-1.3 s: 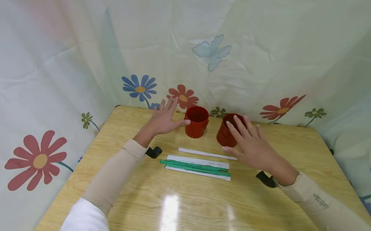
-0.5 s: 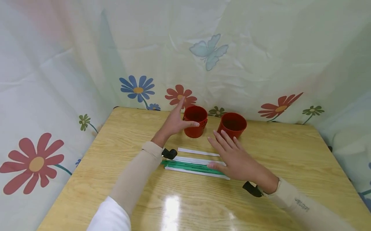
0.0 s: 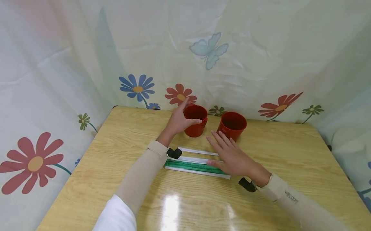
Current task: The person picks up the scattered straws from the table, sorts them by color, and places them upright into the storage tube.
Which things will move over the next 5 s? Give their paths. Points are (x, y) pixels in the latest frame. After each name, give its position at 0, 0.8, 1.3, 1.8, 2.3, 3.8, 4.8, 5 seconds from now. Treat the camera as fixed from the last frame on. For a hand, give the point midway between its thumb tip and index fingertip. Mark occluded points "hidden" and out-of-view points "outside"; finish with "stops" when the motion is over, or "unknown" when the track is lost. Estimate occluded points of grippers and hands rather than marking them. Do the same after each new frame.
white paper-wrapped straw: (205, 153) (205, 153) (204, 152) (205, 152) (205, 153) (212, 145) (203, 127) (203, 121)
right hand: (215, 149) (222, 151) (225, 151) (236, 153) (231, 155) (230, 150) (216, 135) (215, 131)

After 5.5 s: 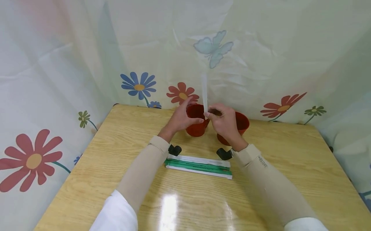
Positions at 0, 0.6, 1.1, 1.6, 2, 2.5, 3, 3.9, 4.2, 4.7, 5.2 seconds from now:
white paper-wrapped straw: (205, 95) (205, 82) (205, 85) (203, 87) (201, 89) (195, 103) stops
white paper-wrapped straw: (199, 159) (199, 159) (199, 159) (199, 159) (199, 159) (199, 159) (199, 159) (199, 159) (198, 158) (199, 156) (196, 138)
right hand: (212, 111) (210, 102) (210, 104) (210, 106) (209, 107) (212, 115) (216, 135) (225, 162) (225, 163) (227, 157) (223, 145)

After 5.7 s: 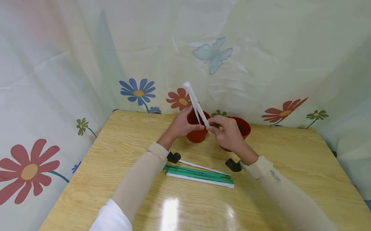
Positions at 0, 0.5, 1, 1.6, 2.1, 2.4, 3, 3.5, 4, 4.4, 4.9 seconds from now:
white paper-wrapped straw: (198, 107) (202, 89) (202, 91) (196, 108) stops
white paper-wrapped straw: (203, 168) (203, 168) (203, 168) (203, 168) (203, 168) (203, 168) (203, 168) (199, 167) (201, 162) (203, 136) (209, 92)
right hand: (214, 127) (210, 113) (212, 113) (212, 117) (212, 133) (218, 152) (224, 168) (227, 170) (231, 162) (227, 145) (215, 116)

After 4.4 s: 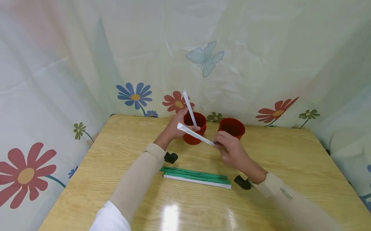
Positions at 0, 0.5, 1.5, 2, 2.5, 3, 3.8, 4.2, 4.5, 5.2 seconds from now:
white paper-wrapped straw: (198, 136) (202, 93) (190, 100) (191, 110) stops
white paper-wrapped straw: (197, 181) (197, 181) (197, 181) (197, 181) (197, 181) (197, 181) (195, 183) (194, 184) (195, 185) (195, 173)
right hand: (221, 145) (209, 116) (203, 119) (208, 122) (218, 147) (226, 178) (225, 187) (222, 187) (223, 190) (223, 182)

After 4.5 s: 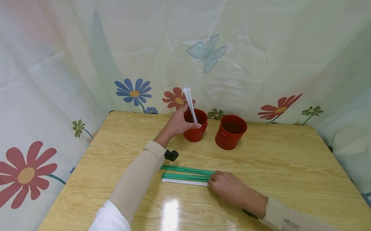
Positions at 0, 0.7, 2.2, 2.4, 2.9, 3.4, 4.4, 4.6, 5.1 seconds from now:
white paper-wrapped straw: (195, 183) (196, 172) (201, 104) (200, 93) (197, 96) (184, 116) stops
left hand: (205, 113) (205, 113) (205, 113) (205, 113) (205, 113) (205, 112) (202, 119) (196, 129) (221, 132)
right hand: (224, 188) (224, 180) (211, 125) (208, 116) (206, 114) (204, 115) (221, 151) (224, 157) (220, 178)

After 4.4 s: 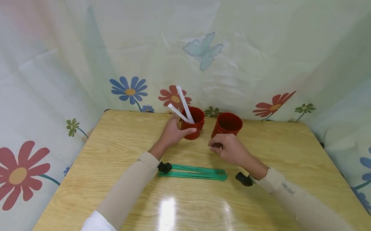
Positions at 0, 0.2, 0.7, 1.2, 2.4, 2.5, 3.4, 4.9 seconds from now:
green paper-wrapped straw: (193, 175) (193, 175) (193, 175) (192, 176) (194, 172) (195, 172) (212, 167) (239, 101)
left hand: (198, 117) (192, 127) (217, 129) (235, 119) (238, 119) (238, 119) stops
right hand: (218, 149) (220, 154) (216, 175) (218, 180) (217, 176) (216, 175) (247, 170) (246, 115)

